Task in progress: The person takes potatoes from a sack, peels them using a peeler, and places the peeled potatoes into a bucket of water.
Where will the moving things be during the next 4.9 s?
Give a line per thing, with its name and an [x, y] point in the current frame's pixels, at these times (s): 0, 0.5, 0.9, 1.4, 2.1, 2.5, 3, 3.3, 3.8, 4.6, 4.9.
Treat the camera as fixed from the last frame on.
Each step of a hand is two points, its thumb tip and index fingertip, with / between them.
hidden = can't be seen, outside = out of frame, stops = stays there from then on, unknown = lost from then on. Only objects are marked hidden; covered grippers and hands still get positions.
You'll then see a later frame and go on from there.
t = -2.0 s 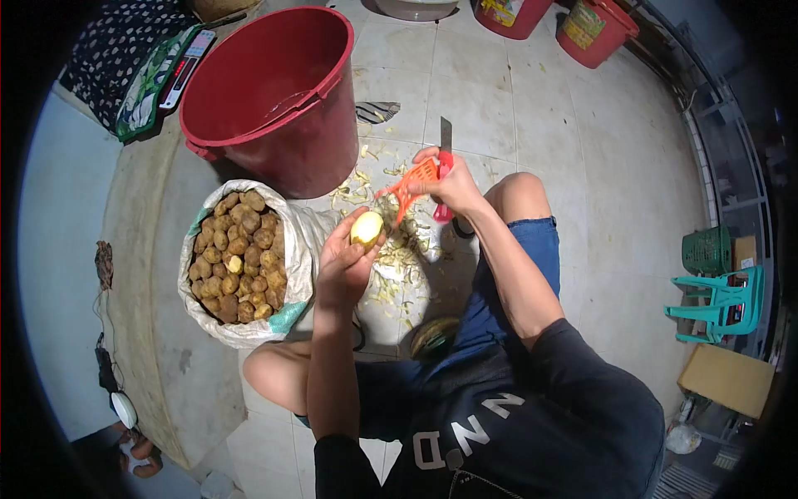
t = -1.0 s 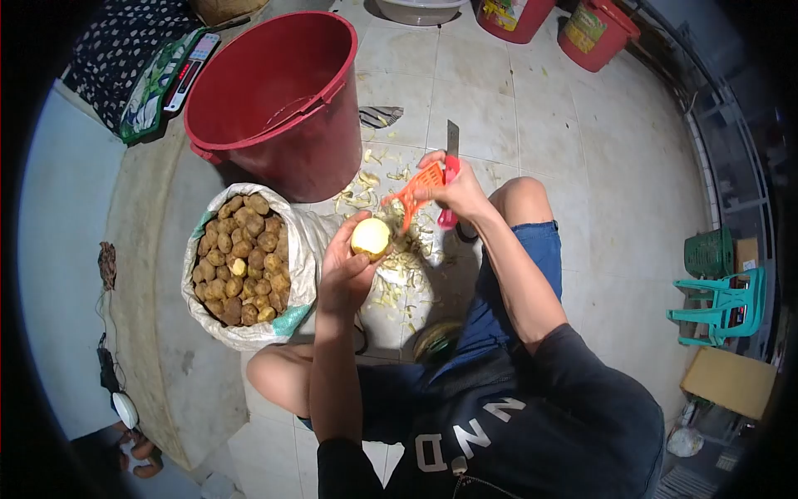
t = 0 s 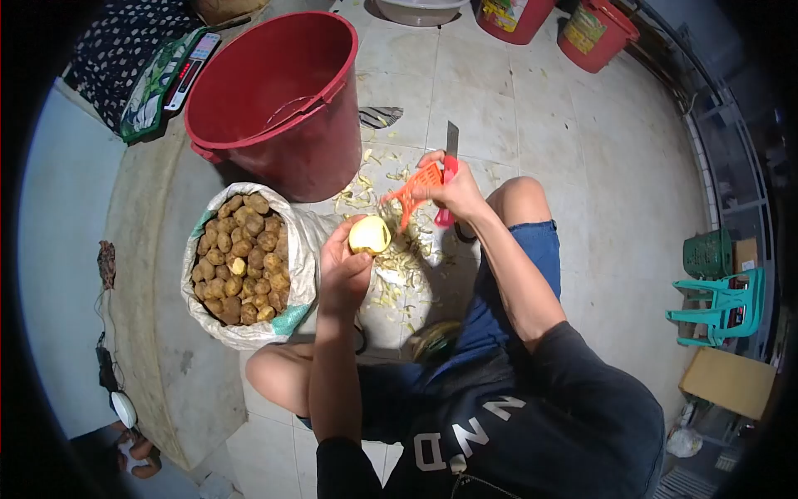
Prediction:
pale yellow potato: [369, 236] [370, 238] [368, 234] [365, 228] [379, 241] [364, 229] [348, 219] [354, 250] [369, 253] [336, 240] [353, 250]
orange plastic peeler: [416, 188] [419, 183] [404, 210] [404, 206] [411, 210] [404, 209] [416, 183] [384, 223] [396, 210] [398, 199] [381, 226]
red-handled knife: [450, 167] [455, 164] [439, 176] [441, 175] [446, 174] [446, 177] [461, 164] [421, 189] [428, 177] [443, 172] [420, 191]
left hand: [364, 256]/[366, 215] [367, 258]/[365, 216] [370, 256]/[368, 216] [363, 249]/[371, 215] [388, 267]/[376, 221] [361, 249]/[365, 212] [328, 232]/[342, 206] [333, 232]/[339, 234] [348, 233]/[359, 240] [307, 225]/[323, 223] [334, 233]/[340, 232]
right hand: [411, 193]/[420, 170] [413, 188]/[423, 165] [403, 211]/[409, 182] [401, 208]/[408, 176] [408, 214]/[409, 182] [402, 206]/[409, 173] [420, 176]/[431, 158] [387, 220]/[391, 196] [396, 207]/[402, 183] [402, 192]/[412, 170] [384, 223]/[388, 194]

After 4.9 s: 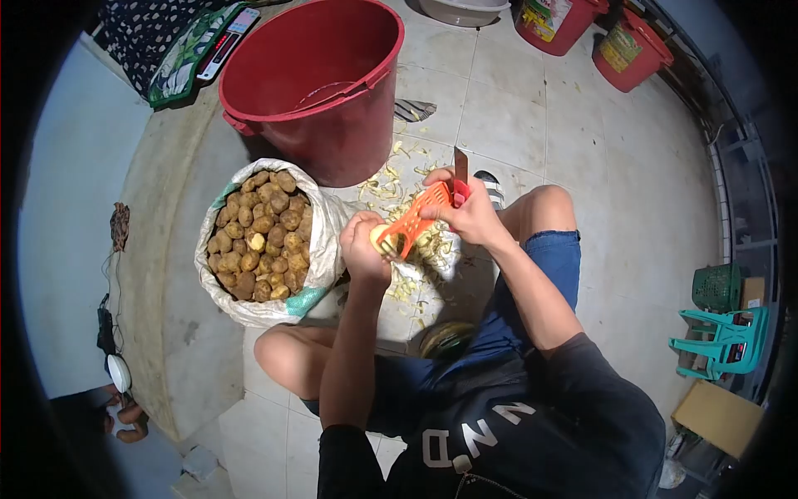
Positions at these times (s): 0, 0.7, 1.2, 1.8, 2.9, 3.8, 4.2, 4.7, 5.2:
pale yellow potato: [382, 238] [387, 246] [392, 242] [299, 88] hidden hidden hidden hidden hidden
large round potato: hidden hidden hidden hidden [383, 209] [387, 213] [408, 226] [394, 219] [394, 221]
orange plastic peeler: [418, 216] [425, 217] [442, 197] [448, 199] [433, 195] [406, 246] [428, 217] [424, 227] [431, 205]
red-handled knife: [460, 186] [469, 184] [482, 168] [484, 175] [466, 178] [414, 226] [423, 200] [427, 201] [465, 175]
left hand: [367, 218]/[374, 218] [380, 227]/[388, 227] [380, 222]/[390, 227] [349, 203]/[343, 194] [360, 208]/[379, 198] [399, 233]/[374, 203] [411, 242]/[399, 211] [393, 235]/[387, 204] [404, 244]/[385, 201]
right hand: [421, 213]/[428, 185] [430, 209]/[437, 184] [447, 194]/[453, 173] [453, 191]/[461, 172] [433, 200]/[441, 180] [421, 236]/[416, 215] [431, 211]/[425, 197] [437, 215]/[434, 203] [431, 205]/[438, 177]

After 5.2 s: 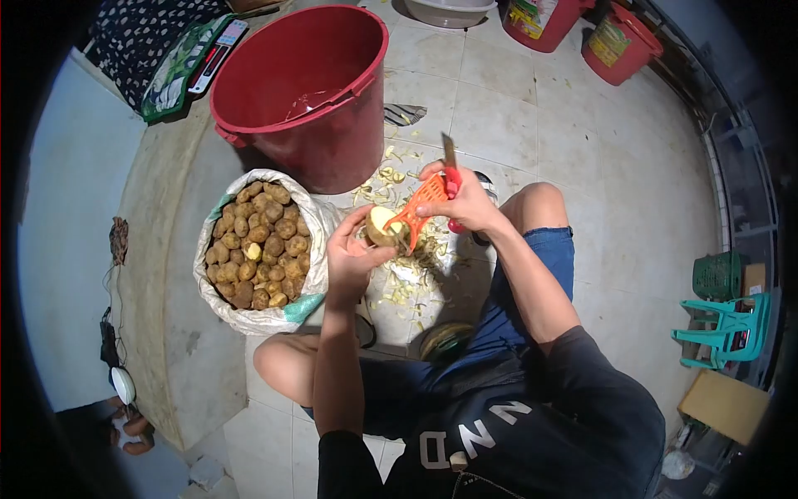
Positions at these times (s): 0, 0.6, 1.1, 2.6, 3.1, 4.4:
orange plastic peeler: [419, 208] [435, 184] [430, 191] [431, 191] [429, 199] [436, 182]
red-handled knife: [451, 177] [473, 161] [465, 164] [465, 166] [461, 171] [478, 162]
left hand: [393, 248]/[374, 206] [380, 263]/[380, 218] [386, 261]/[382, 218] [392, 250]/[393, 216] [397, 256]/[395, 216] [385, 243]/[385, 212]
right hand: [418, 208]/[425, 180] [433, 184]/[442, 163] [426, 198]/[433, 172] [424, 200]/[433, 171] [427, 202]/[433, 175] [435, 180]/[446, 158]

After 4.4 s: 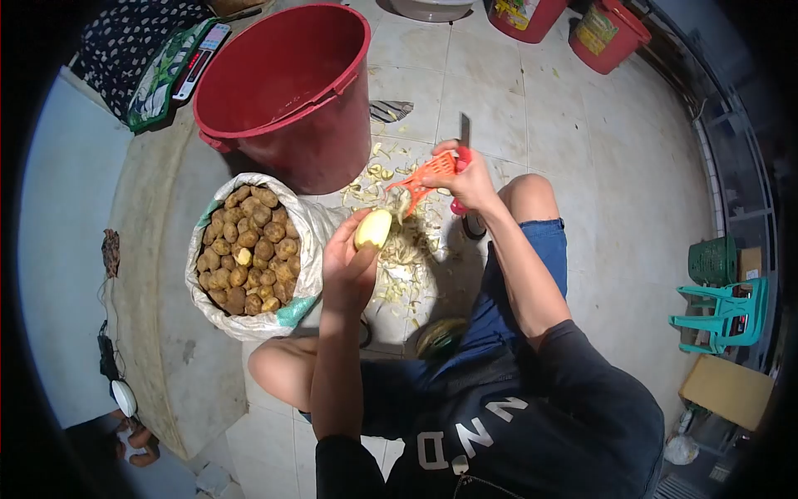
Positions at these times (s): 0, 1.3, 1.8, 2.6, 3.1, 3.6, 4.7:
large round potato: [373, 230] [361, 242] [363, 246] [352, 234] [362, 242] stops
orange plastic peeler: [421, 178] [402, 201] [400, 210] [407, 190] [407, 189] [406, 190] [412, 186]
red-handled knife: [464, 156] [437, 174] [436, 182] [449, 165] [444, 169] [444, 169] [450, 161]
left hand: [370, 244]/[370, 211] [345, 224]/[352, 229] [346, 224]/[353, 232] [340, 218]/[348, 221] [346, 227]/[355, 226] [348, 232]/[356, 225] [354, 233]/[365, 227]
right hand: [421, 177]/[431, 153] [399, 199]/[405, 176] [397, 209]/[406, 182] [410, 186]/[419, 164] [406, 188]/[415, 168] [405, 191]/[414, 170] [415, 182]/[427, 160]

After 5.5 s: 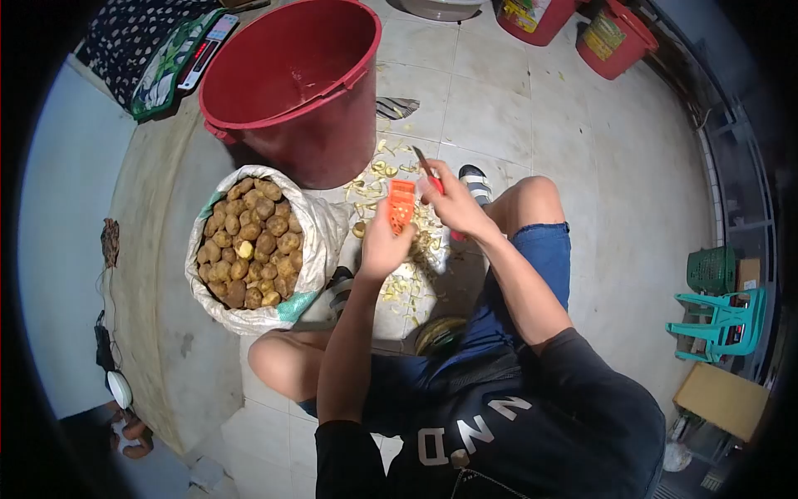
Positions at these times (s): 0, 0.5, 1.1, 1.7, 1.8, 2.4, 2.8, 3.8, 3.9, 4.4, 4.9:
orange plastic peeler: [400, 207] [329, 209] [325, 214] [324, 218] [324, 218] [324, 220] [323, 220] [323, 224] stops
red-handled knife: [434, 182] [407, 245] [380, 222] [377, 225] [378, 221] [378, 223] [378, 222] [374, 235] [376, 228] [370, 247] [385, 221]
left hand: [409, 224]/[398, 201] [327, 206]/[347, 202] [328, 218]/[345, 208] [328, 221]/[343, 210] [327, 221]/[342, 210] [327, 223]/[341, 211] [324, 224]/[339, 212] [326, 224]/[340, 212] [321, 225]/[337, 212] [323, 226]/[340, 213] [314, 217]/[324, 199]
right hand: [419, 184]/[424, 169] [394, 230]/[388, 238] [386, 221]/[394, 228] [383, 223]/[394, 230] [383, 225]/[393, 231] [384, 224]/[393, 230] [385, 223]/[394, 230] [379, 237]/[387, 240] [385, 229]/[392, 235] [378, 241]/[388, 245] [388, 218]/[398, 235]

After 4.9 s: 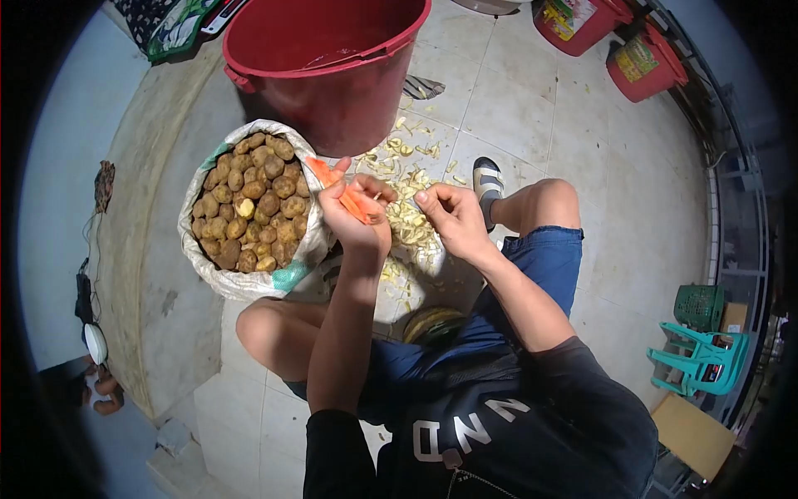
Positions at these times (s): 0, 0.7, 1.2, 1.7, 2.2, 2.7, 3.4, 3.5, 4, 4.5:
red-handled knife: [413, 197] [404, 200] [406, 198] [394, 218] [413, 196] [406, 198] [394, 215] [404, 197] [397, 207] [402, 198]
left hand: [336, 181]/[349, 163] [344, 191]/[363, 160] [342, 193]/[358, 164] [341, 194]/[357, 164] [330, 199]/[350, 163] [339, 196]/[359, 167] [338, 196]/[356, 168] [335, 197]/[351, 168] stops
right hand: [418, 195]/[423, 214] [413, 201]/[421, 210] [415, 197]/[424, 207] [407, 210]/[416, 219] [420, 196]/[425, 210] [416, 196]/[424, 207] [402, 214]/[411, 221] [413, 197]/[423, 210] [410, 201]/[417, 210] [415, 195]/[422, 206]

